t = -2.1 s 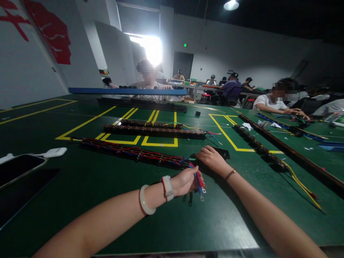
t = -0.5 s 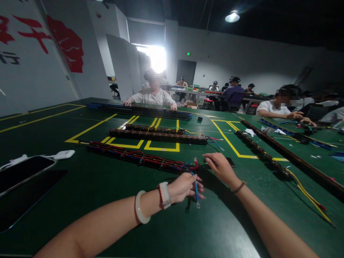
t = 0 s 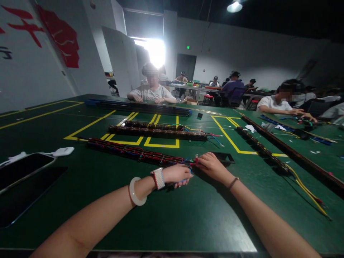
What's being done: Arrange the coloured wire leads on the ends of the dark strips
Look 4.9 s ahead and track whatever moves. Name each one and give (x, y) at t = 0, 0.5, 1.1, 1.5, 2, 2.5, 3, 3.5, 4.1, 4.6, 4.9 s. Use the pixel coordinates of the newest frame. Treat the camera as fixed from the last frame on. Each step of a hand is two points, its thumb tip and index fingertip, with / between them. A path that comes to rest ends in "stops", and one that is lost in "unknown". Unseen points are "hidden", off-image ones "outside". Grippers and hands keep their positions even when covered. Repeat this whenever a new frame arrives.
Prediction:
dark strip with red and blue wires: (139, 153) (138, 153) (136, 152) (133, 152) stops
left hand: (196, 176)/(189, 183) (196, 174)/(194, 181) (196, 173)/(194, 181) (193, 167)/(195, 175) (192, 167)/(196, 173) (193, 167)/(195, 175) (195, 166)/(195, 172) (194, 168)/(195, 173) stops
right hand: (197, 166)/(194, 163) (199, 167)/(197, 150) (208, 163)/(206, 153) (202, 171)/(199, 159) (202, 174)/(201, 169) (200, 174)/(199, 170) (193, 175)/(196, 170) (198, 167)/(193, 165) (198, 159)/(192, 157) (195, 158)/(190, 156) (201, 168)/(194, 161)

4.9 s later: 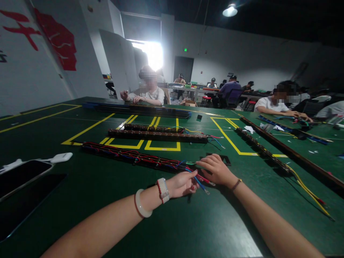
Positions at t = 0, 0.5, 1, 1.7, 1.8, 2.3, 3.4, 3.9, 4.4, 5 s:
left hand: (196, 171)/(200, 179) (197, 173)/(199, 178) (196, 175)/(200, 180) (191, 180)/(183, 189) (191, 181)/(182, 190) (194, 178)/(193, 185) (194, 174)/(196, 179) (195, 175)/(198, 180) (194, 174)/(195, 181) (194, 171)/(197, 178)
right hand: (203, 171)/(196, 164) (201, 163)/(198, 165) (182, 160)/(184, 162) (211, 162)/(204, 159) (208, 163)/(202, 160) (194, 163)/(193, 152) (204, 180)/(202, 172) (201, 176)/(196, 168) (195, 157)/(194, 159) (204, 181)/(197, 174)

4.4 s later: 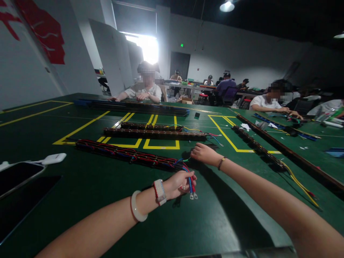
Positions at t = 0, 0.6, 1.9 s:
right hand: (195, 155)/(194, 158) (204, 179)/(197, 173) (209, 153)/(204, 154)

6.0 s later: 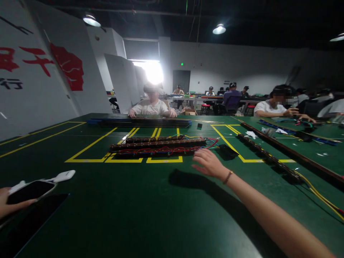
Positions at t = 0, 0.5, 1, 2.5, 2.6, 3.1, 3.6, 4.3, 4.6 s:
dark strip with yellow leads: (264, 156) (264, 153) hidden (128, 179) (129, 180) (132, 178) (128, 178) stops
right hand: (195, 164)/(192, 157) (273, 164)/(282, 165) unknown

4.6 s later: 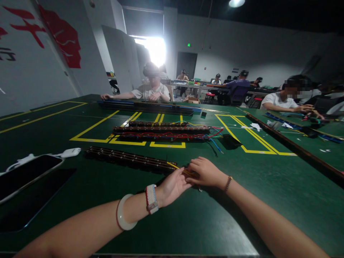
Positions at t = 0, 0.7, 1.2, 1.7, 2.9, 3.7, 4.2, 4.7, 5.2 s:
left hand: (186, 169)/(193, 170) (188, 172)/(191, 172) (188, 171)/(190, 175) (183, 177)/(178, 187) (183, 170)/(190, 176) (180, 169)/(185, 172) (180, 168)/(185, 173) (180, 171)/(182, 178) (180, 174)/(174, 185)
right hand: (187, 181)/(190, 173) (191, 161)/(191, 162) (190, 166)/(188, 162) (189, 167)/(186, 164) (186, 172)/(182, 172) (184, 186)/(188, 179) (190, 165)/(189, 165) (187, 170)/(187, 171) (181, 179)/(179, 164)

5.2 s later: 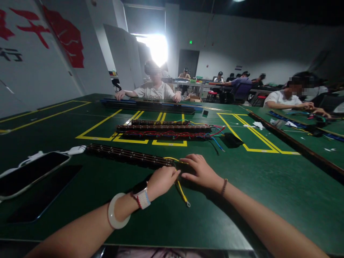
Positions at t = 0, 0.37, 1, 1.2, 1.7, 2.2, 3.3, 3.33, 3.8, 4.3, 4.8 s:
left hand: (181, 171)/(175, 182) (185, 171)/(180, 184) (187, 172)/(193, 183) (185, 169)/(192, 178) (180, 166)/(183, 169) (180, 166)/(185, 169) (180, 164)/(180, 170) (180, 163)/(180, 171) (183, 170)/(176, 179) (184, 173)/(180, 178) (184, 173)/(177, 180)
right hand: (183, 176)/(181, 161) (185, 175)/(182, 159) (186, 169)/(183, 168) (188, 167)/(184, 167) (185, 176)/(182, 175) (184, 184)/(187, 176) (190, 162)/(191, 164) (190, 162)/(191, 164) (190, 163)/(190, 164) (189, 164)/(192, 165) (230, 203)/(233, 206)

